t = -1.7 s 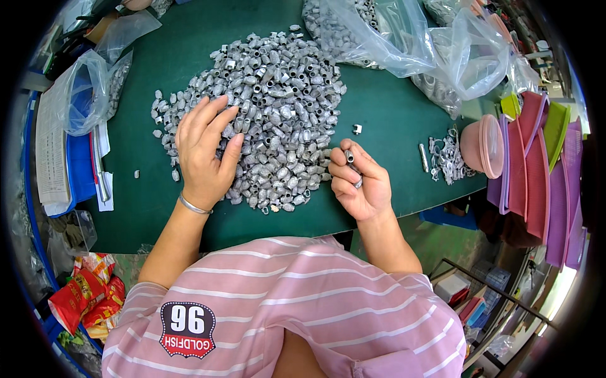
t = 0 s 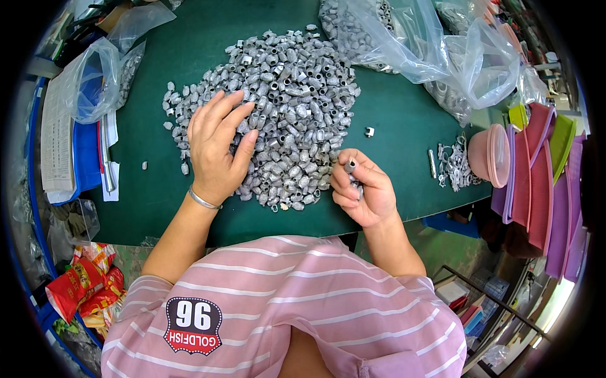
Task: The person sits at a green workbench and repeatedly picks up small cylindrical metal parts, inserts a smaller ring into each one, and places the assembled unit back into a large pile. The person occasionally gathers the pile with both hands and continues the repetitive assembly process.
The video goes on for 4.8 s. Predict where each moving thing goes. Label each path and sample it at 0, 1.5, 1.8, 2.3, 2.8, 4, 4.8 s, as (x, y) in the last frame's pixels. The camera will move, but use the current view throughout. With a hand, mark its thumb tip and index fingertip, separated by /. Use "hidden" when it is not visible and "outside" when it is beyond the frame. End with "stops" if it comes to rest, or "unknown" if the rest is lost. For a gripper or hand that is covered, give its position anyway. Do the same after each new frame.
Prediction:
small gray metal cylinder: (350, 166) (331, 162) (344, 179) hidden hidden hidden hidden
handful of gray metal parts: (358, 188) (345, 187) (343, 191) (319, 165) (335, 167) (329, 170) hidden
small gray metal cylinder: hidden hidden hidden (303, 164) (317, 166) (313, 147) hidden
left hand: (253, 130)/(250, 105) (250, 141)/(253, 123) (244, 140)/(250, 126) (243, 142)/(248, 134) stops
right hand: (358, 158)/(348, 159) (342, 160)/(328, 149) (344, 154)/(331, 161) (303, 167)/(310, 158) (321, 170)/(316, 155) (322, 147)/(312, 140) (296, 125)/(300, 114)

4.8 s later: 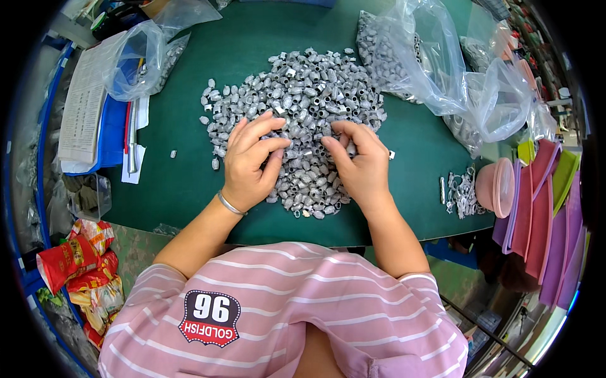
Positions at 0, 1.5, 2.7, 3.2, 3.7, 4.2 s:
small gray metal cylinder: hidden hidden hidden hidden (302, 137) (312, 166)
left hand: (278, 148)/(286, 145) (278, 148)/(285, 144) (276, 150)/(284, 144) (283, 152)/(288, 145) (297, 142)/(295, 131) (307, 172)/(305, 146)
right hand: (328, 140)/(333, 131) (336, 132)/(343, 123) (439, 96)/(423, 102) (343, 129)/(346, 123) (334, 151)/(341, 143) (330, 171)/(367, 152)

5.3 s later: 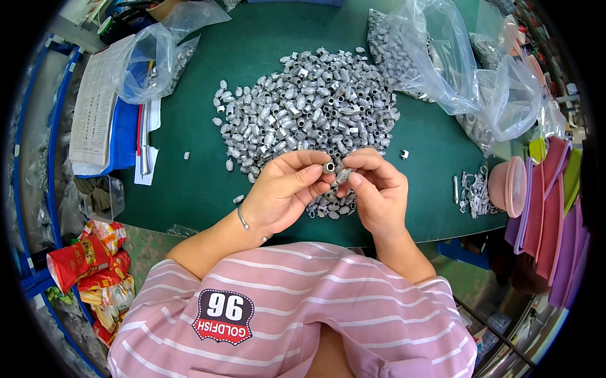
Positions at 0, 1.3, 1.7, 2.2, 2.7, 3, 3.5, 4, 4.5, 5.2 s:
small gray metal cylinder: hidden hidden hidden (329, 173) (316, 178) hidden hidden hidden (291, 193) hidden
small gray metal cylinder: hidden hidden (336, 147) (351, 170) (353, 174) hidden hidden hidden hidden hidden
small gray metal cylinder: hidden hidden hidden hidden hidden hidden (307, 157) (316, 169) (307, 176) hidden
small gray metal cylinder: hidden hidden hidden hidden hidden hidden (334, 148) (327, 170) (352, 174) hidden
left hand: (313, 168)/(324, 157) (273, 142)/(281, 134) (314, 139)/(317, 129) (327, 178)/(329, 160) (302, 171)/(313, 164) (290, 147)/(286, 137) (307, 164)/(307, 152) (315, 175)/(314, 161) (298, 170)/(310, 169) (317, 186)/(318, 173)
right hand: (350, 176)/(345, 161) (375, 168)/(374, 151) (339, 151)/(347, 143) (350, 174)/(352, 159) (358, 165)/(347, 162) (344, 152)/(342, 145) (340, 154)/(341, 144) (329, 176)/(329, 162) (364, 166)/(353, 162) (332, 183)/(331, 172)

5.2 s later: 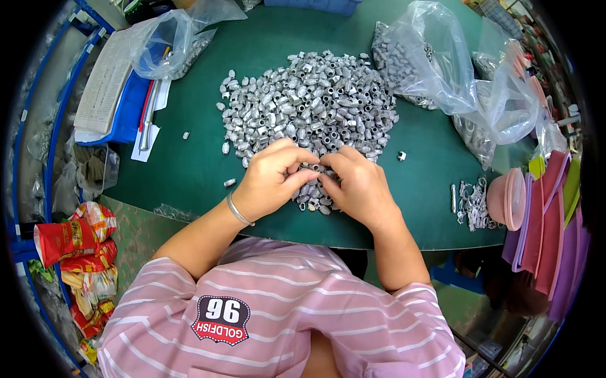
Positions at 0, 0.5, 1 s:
small gray metal cylinder: hidden (294, 157) (307, 175)
small gray metal cylinder: hidden (326, 163) (320, 177)
left hand: (311, 176)/(313, 162) (292, 166)/(295, 156) (304, 182)/(304, 170)

